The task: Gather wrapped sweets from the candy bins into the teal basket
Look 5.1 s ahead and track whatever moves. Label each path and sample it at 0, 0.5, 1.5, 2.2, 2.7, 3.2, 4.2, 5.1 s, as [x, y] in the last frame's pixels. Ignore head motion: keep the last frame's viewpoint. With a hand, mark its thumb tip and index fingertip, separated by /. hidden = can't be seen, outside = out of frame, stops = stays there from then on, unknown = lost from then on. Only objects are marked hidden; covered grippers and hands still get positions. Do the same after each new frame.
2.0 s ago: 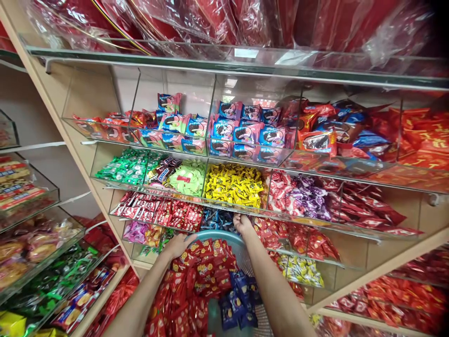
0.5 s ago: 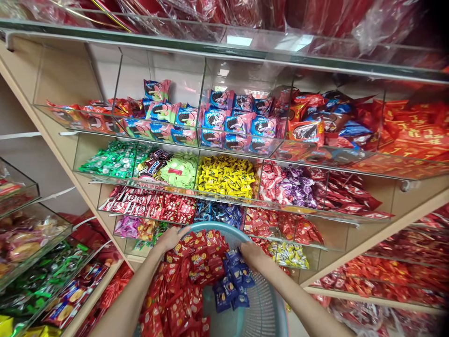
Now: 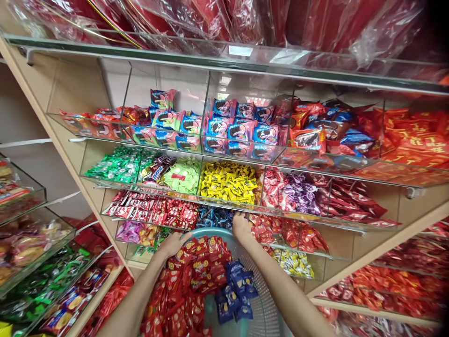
right hand: [239, 220]/[237, 216] [237, 218]/[234, 219] [244, 260]/[241, 256] [242, 239]/[237, 234] [238, 219]/[234, 218] [238, 221]/[235, 218] [237, 234]/[237, 234] unknown

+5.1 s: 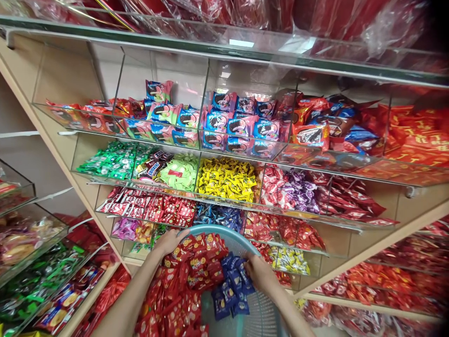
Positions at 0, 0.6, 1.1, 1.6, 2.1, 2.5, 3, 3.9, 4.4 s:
teal plastic basket: [210, 297] [209, 295] [210, 297] [211, 303] [209, 297] [208, 290] [207, 288] stops
left hand: [188, 231]/[180, 242] [187, 230]/[180, 241] [187, 231]/[180, 242] [187, 231]/[180, 241] [187, 231]/[180, 241] [186, 230]/[180, 240] [186, 231]/[180, 240] [186, 230]/[180, 239] [181, 226]/[182, 232]

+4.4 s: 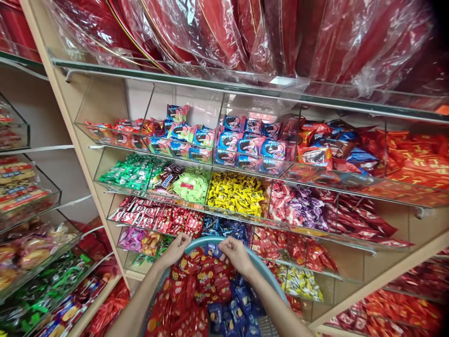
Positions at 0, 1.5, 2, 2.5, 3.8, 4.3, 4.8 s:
teal plastic basket: [213, 305] [212, 322] [218, 327] [218, 319] [216, 311] [217, 313] [218, 315]
blue wrapped sweet: [214, 250] [209, 239] [229, 303] hidden hidden hidden hidden
left hand: [191, 237]/[191, 243] [189, 239]/[188, 245] [191, 243]/[190, 247] [192, 243]/[192, 246] [194, 247]/[195, 244] stops
right hand: [220, 244]/[221, 248] [214, 236]/[215, 239] [231, 306]/[230, 309] [226, 282]/[227, 285] [240, 234]/[238, 234] [238, 231]/[239, 232] [244, 237]/[242, 242]

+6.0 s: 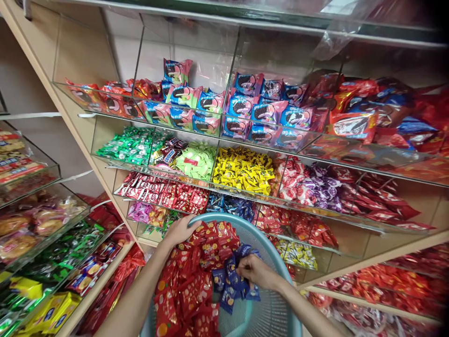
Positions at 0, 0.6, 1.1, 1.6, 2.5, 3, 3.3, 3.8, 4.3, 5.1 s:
teal plastic basket: [221, 289] [221, 289] [221, 291] [220, 291] [221, 293] [220, 293] [220, 293] [220, 293] [220, 289] [218, 272]
right hand: [237, 270]/[245, 279] [241, 264]/[249, 274] [219, 304]/[219, 302] [222, 307]/[222, 306] [225, 275]/[223, 267] [228, 330]/[226, 292] [234, 330]/[227, 289] [233, 289]/[225, 257] [226, 275]/[226, 248] [233, 194]/[235, 190]

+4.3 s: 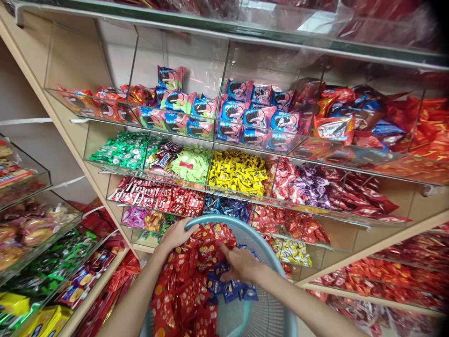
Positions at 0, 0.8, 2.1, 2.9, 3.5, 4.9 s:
teal plastic basket: [218, 291] [216, 274] [218, 279] [220, 282] [220, 287] [219, 281]
blue wrapped sweet: hidden hidden hidden [240, 211] [235, 254] hidden
right hand: [224, 277]/[223, 250] [228, 196]/[230, 192] [236, 215]/[235, 209] [248, 213]/[242, 205] [240, 263]/[231, 250] [240, 218]/[235, 207]

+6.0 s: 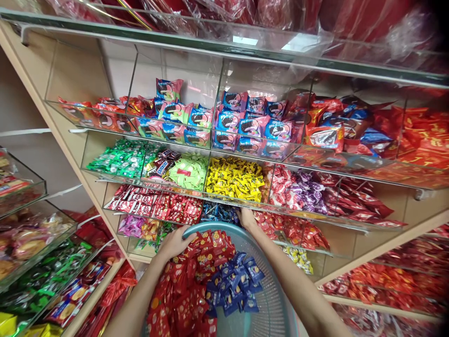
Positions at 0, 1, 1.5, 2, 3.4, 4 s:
teal plastic basket: [218, 295] [216, 305] [217, 306] [217, 306] [216, 298] [217, 298]
blue wrapped sweet: [238, 214] [217, 271] [222, 260] [245, 256] hidden hidden
right hand: [238, 210]/[237, 206] [219, 269]/[211, 264] [225, 262]/[219, 258] [245, 258]/[246, 262] [241, 216]/[240, 216] [246, 219]/[244, 214]

